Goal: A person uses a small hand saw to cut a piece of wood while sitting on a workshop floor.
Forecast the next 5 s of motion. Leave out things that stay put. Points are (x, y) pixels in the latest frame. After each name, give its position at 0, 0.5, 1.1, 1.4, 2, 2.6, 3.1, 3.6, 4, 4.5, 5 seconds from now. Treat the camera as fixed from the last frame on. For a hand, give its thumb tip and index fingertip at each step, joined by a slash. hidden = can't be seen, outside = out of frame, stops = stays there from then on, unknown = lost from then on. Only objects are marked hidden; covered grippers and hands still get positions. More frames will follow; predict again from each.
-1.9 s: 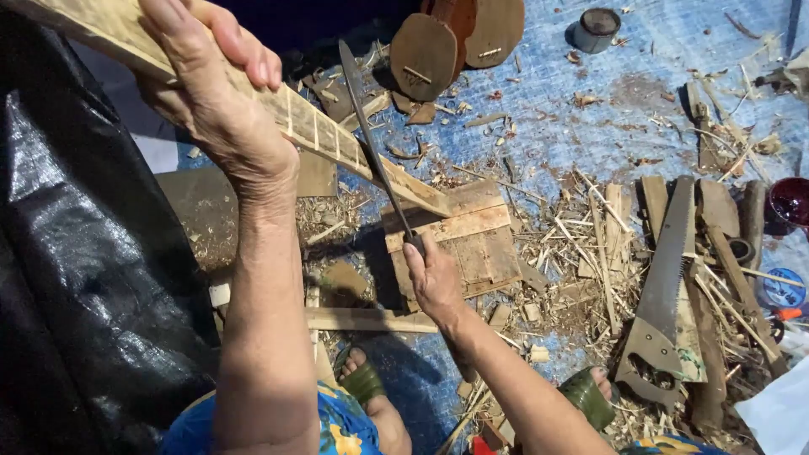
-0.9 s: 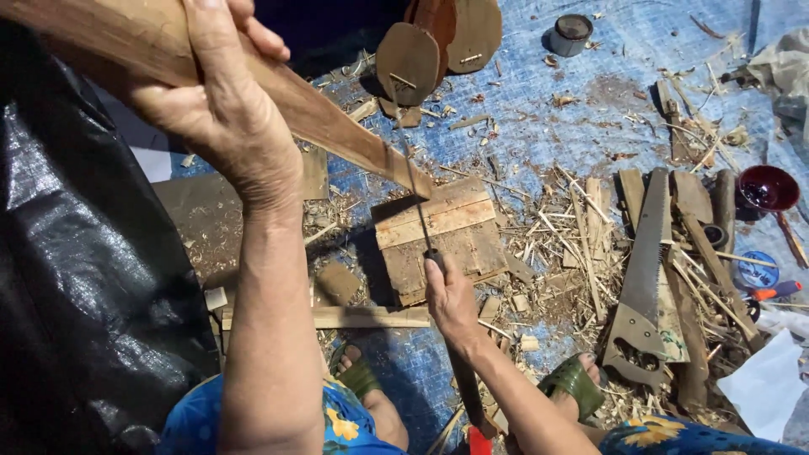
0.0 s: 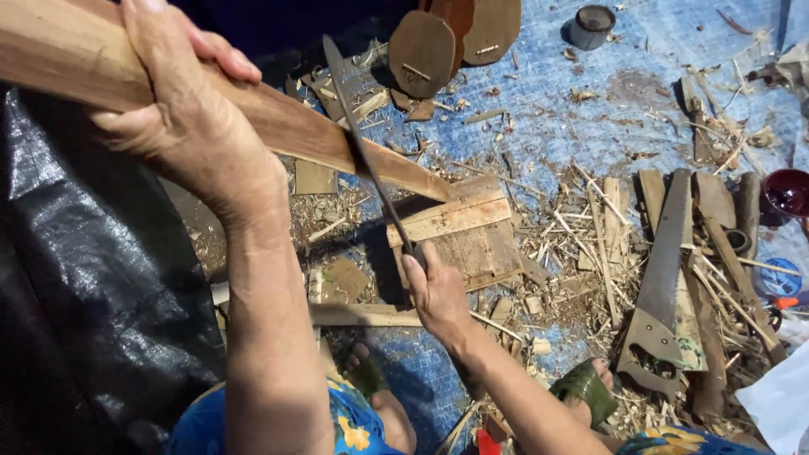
long wooden instrument neck: (276, 116) (265, 118) (263, 127) (257, 130) (289, 88) (312, 53) (281, 86) (265, 134) (271, 140) (264, 146) (242, 145)
curved billhook knife with long handle: (412, 253) (424, 270) (411, 270) (414, 273) (474, 259) (453, 245) (448, 258) (426, 238) (441, 245) (419, 254) (432, 255)
left hand: (156, 12)/(184, 21) (134, 4)/(168, 1) (133, 18)/outside (124, 14)/outside (137, 13)/outside outside (101, 14)/outside (39, 111)/(148, 37) (46, 119)/(138, 36) (43, 124)/(115, 37) outside/(77, 49)
right hand: (408, 256)/(414, 269) (422, 273)/(414, 278) (408, 284)/(417, 286) (410, 283)/(416, 290) (465, 268)/(468, 262) (452, 255)/(455, 252) (450, 271)/(457, 279) (431, 241)/(431, 242) (446, 255)/(445, 210) (420, 276)/(423, 265) (433, 272)/(435, 273)

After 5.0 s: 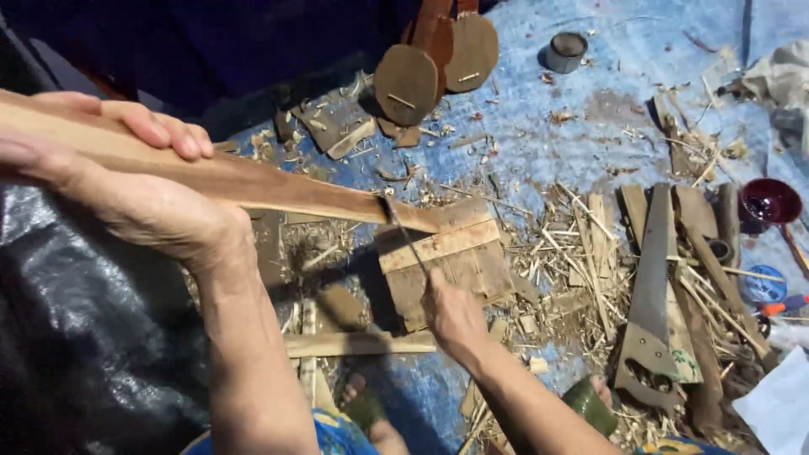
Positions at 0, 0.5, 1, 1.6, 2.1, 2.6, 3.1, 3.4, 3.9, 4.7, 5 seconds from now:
long wooden instrument neck: (240, 182) (254, 186) (255, 187) (260, 185) (275, 209) (437, 209) (481, 133) (443, 157) (338, 156) (284, 209) (271, 213)
curved billhook knife with long handle: (427, 274) (442, 280) (442, 283) (467, 285) (551, 293) (627, 260) (650, 100) (540, 73) (511, 85) (398, 269) (424, 297)
left hand: (9, 181)/(89, 103) (37, 172)/(94, 110) (37, 175)/(96, 106) (35, 186)/(95, 103) (45, 217)/(103, 135) (166, 220)/(209, 184) (369, 211)/(378, 219) (379, 152)/(365, 57) (329, 42)/(354, 59) (93, 194)/(177, 129) (56, 206)/(139, 145)
right hand: (429, 291)/(432, 292) (442, 285)/(449, 289) (446, 301)/(445, 292) (465, 297)/(461, 297) (545, 264)/(543, 267) (679, 193)/(656, 195) (617, 37)/(612, 16) (490, 82)/(503, 62) (495, 85)/(458, 76) (399, 275)/(408, 280) (428, 308)/(430, 317)

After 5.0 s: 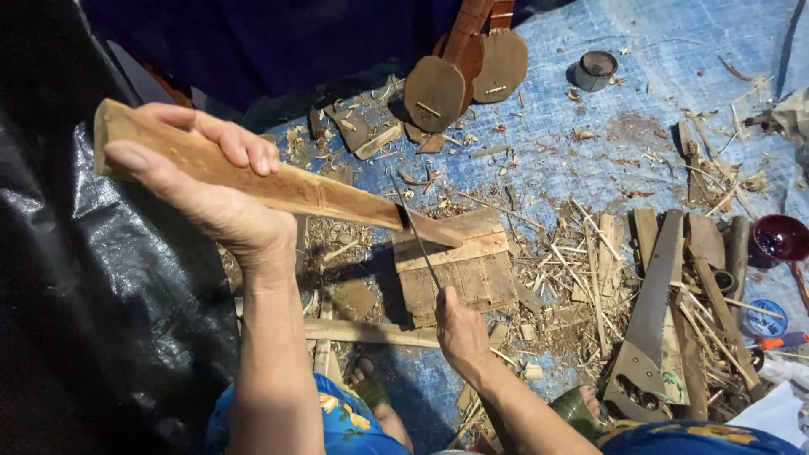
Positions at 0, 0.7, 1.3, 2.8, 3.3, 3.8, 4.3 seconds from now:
long wooden instrument neck: (303, 193) (326, 192) (311, 192) (358, 219) (369, 262) (391, 267) (358, 248)
curved billhook knife with long handle: (440, 288) (434, 284) (427, 286) (449, 288) (442, 309) (446, 299) (444, 291)
left hand: (122, 174)/(190, 123) (152, 169)/(218, 117) (115, 197)/(184, 123) (206, 220)/(246, 108) (214, 328)/(273, 199) (234, 358)/(304, 211) (183, 309)/(245, 184)
right hand: (443, 299)/(444, 308) (435, 299)/(439, 297) (431, 295)/(436, 301) (445, 298)/(452, 308) (442, 315)/(447, 322) (445, 304)/(449, 308) (439, 297)/(441, 298)

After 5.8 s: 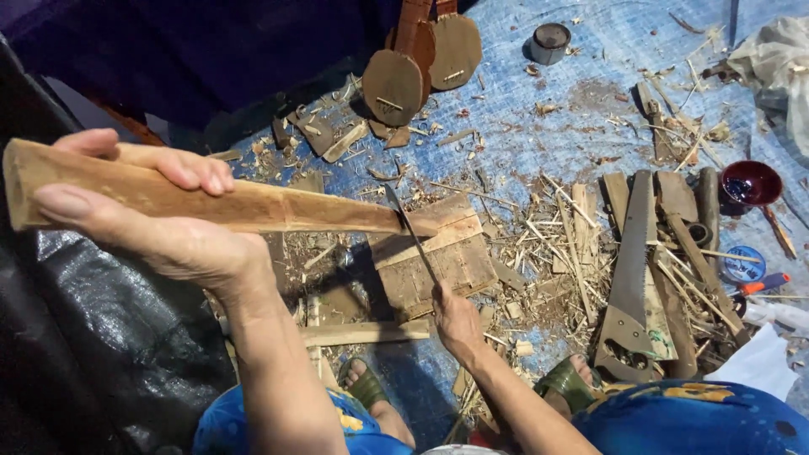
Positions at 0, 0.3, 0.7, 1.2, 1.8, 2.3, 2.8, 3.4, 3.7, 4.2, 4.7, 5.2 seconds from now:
long wooden instrument neck: (265, 207) (272, 204) (285, 205) (261, 196) (277, 166) (270, 155) (285, 156) (301, 152) (309, 144) (283, 140) (289, 146) (274, 155)
curved billhook knife with long handle: (437, 286) (437, 283) (432, 284) (442, 293) (412, 263) (408, 281) (413, 273) (419, 265) (414, 272) (431, 277) (455, 261) (418, 267)
left hand: (46, 228)/(109, 139) (74, 199)/(133, 126) (119, 196)/(179, 128) (94, 181)/(149, 113) (101, 123)/(150, 68) (68, 90)/(136, 46) (108, 91)/(166, 35) (137, 70)/(185, 10) (169, 66)/outside (118, 67)/(180, 27) (117, 116)/(187, 54) (94, 123)/(162, 68)
right hand: (437, 290)/(438, 297) (438, 291)/(437, 293) (430, 290)/(431, 288) (440, 288)/(446, 299) (417, 263)/(420, 270) (409, 285)/(411, 287) (416, 278)/(417, 282) (420, 270)/(425, 270) (417, 269)/(419, 269) (434, 291)/(434, 281) (453, 263)/(458, 267) (419, 274)/(421, 273)

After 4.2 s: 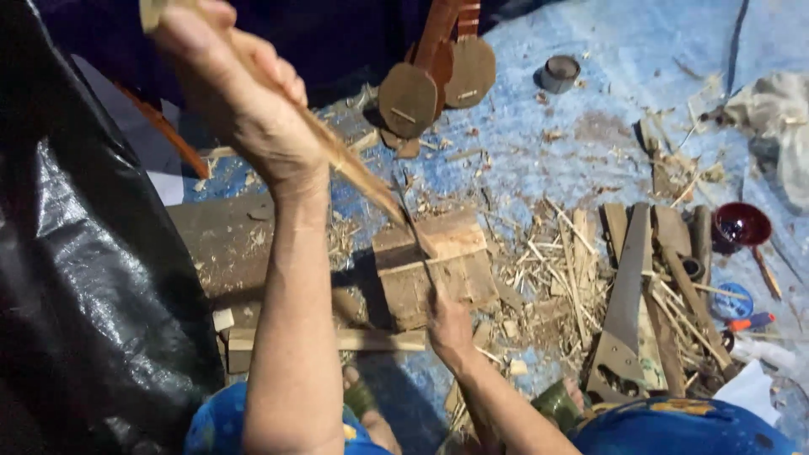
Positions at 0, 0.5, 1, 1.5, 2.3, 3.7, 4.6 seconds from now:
long wooden instrument neck: (322, 139) (323, 147) (309, 153) (311, 164) (317, 124) (391, 148) (425, 171)
curved billhook knife with long handle: (434, 288) (458, 273) (425, 276) (445, 291) (523, 289) (523, 342) (523, 342)
left hand: (188, 54)/(236, 24) (170, 102)/(234, 50) (152, 106)/(209, 61) (164, 116)/(222, 75) (307, 121)/(314, 104) (358, 148)/(378, 118) (443, 178)/(416, 150)
right hand: (430, 304)/(431, 294) (451, 276)/(455, 282) (418, 285)/(420, 284) (443, 297)/(449, 300) (512, 279)/(511, 277) (493, 270)/(489, 306) (453, 312)/(440, 301)

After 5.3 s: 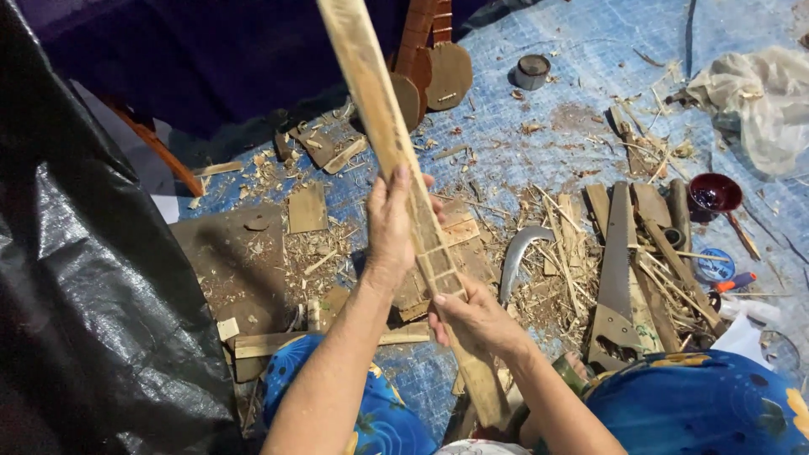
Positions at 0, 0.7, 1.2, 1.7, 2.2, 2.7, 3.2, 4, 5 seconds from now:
long wooden instrument neck: (407, 196) (275, 172) (274, 184) (324, 178) (334, 171) (296, 188) (263, 179) (274, 173) (271, 193)
curved billhook knife with long handle: (503, 303) (503, 303) (503, 303) (503, 303) (503, 303) (503, 303) (494, 307) (492, 321) (371, 256)
left hand: (398, 164)/(412, 163) (233, 151)/(252, 137) (218, 163)/(238, 141) (315, 166)/(311, 167) (346, 168)/(321, 162) (243, 151)/(266, 137) (265, 167)/(270, 144) (265, 155)/(256, 115) (173, 137)/(199, 150)
right hand: (438, 295)/(433, 295) (458, 270)/(467, 286) (468, 267)/(467, 290) (426, 319)/(413, 316) (432, 305)/(431, 321) (438, 306)/(446, 322) (492, 307)/(515, 300) (482, 327)/(499, 328) (393, 276)/(391, 294)

